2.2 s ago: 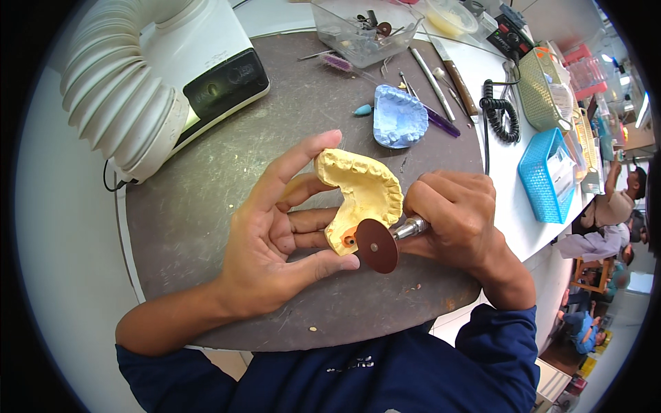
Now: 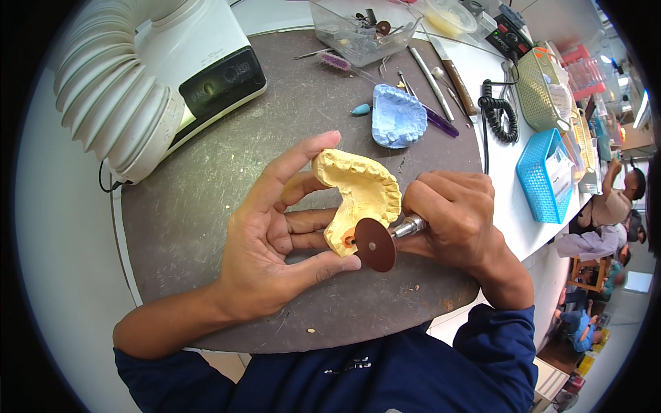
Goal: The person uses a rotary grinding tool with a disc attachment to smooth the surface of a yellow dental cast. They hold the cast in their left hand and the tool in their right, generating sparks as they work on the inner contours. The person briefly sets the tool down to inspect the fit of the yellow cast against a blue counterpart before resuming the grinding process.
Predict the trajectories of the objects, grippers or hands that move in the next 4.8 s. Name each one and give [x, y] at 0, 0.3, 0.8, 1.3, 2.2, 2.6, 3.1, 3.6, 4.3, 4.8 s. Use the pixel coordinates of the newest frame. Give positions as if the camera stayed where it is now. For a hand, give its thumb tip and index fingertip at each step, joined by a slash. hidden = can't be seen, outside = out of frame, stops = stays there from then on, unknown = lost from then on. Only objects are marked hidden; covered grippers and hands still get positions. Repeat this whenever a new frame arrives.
left hand: [354, 264]/[324, 135] [357, 264]/[310, 126] unknown

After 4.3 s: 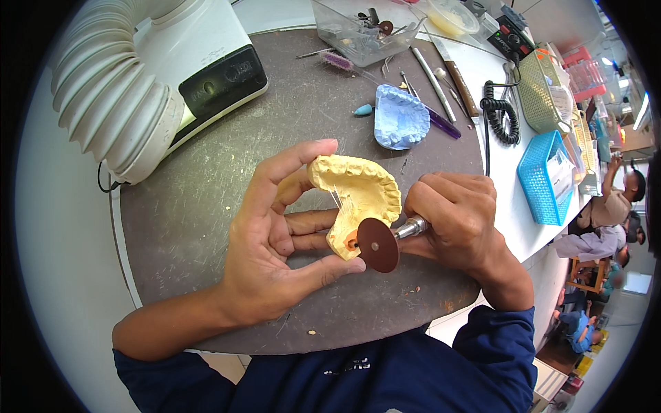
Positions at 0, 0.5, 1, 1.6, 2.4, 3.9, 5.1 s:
rotary grinding handpiece with disc: [416, 226] [412, 229] [459, 184] [455, 187] [445, 192] [419, 229] [419, 229]
left hand: [356, 268]/[313, 133] [358, 268]/[321, 135] [333, 232]/[303, 136] [286, 198]/[284, 109] [279, 199]/[278, 107] [352, 291]/[317, 156] [352, 291]/[321, 152]
right hand: [382, 246]/[426, 218] [381, 243]/[423, 220] [401, 197]/[452, 185] [403, 195]/[451, 188] [397, 204]/[442, 193] [374, 246]/[429, 223] unknown

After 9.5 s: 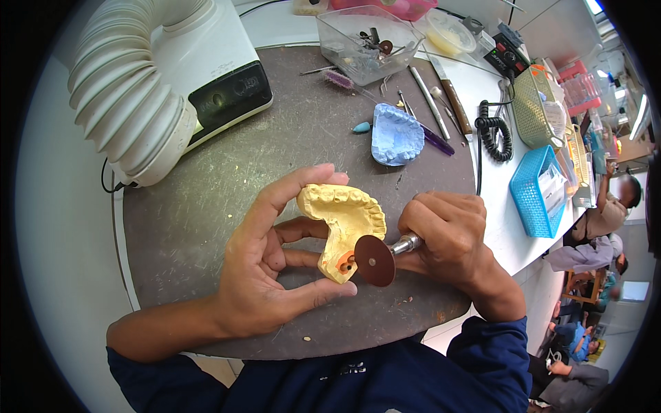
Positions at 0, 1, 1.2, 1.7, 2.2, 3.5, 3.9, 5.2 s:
rotary grinding handpiece with disc: [410, 243] [412, 236] [412, 237] [410, 240] [413, 236] [472, 125] [460, 123] [470, 136]
left hand: [348, 294]/[324, 162] [347, 294]/[321, 164] [347, 295]/[319, 168] [348, 297]/[325, 162] [350, 289]/[322, 167] [300, 208]/[280, 144] [295, 209]/[290, 175] [301, 190]/[293, 155]
right hand: [373, 259]/[419, 235] [372, 254]/[420, 233] [372, 253]/[422, 232] [374, 255]/[420, 234] [373, 252]/[423, 231] [468, 143]/[473, 107] [450, 138]/[460, 103] [386, 177]/[405, 113]

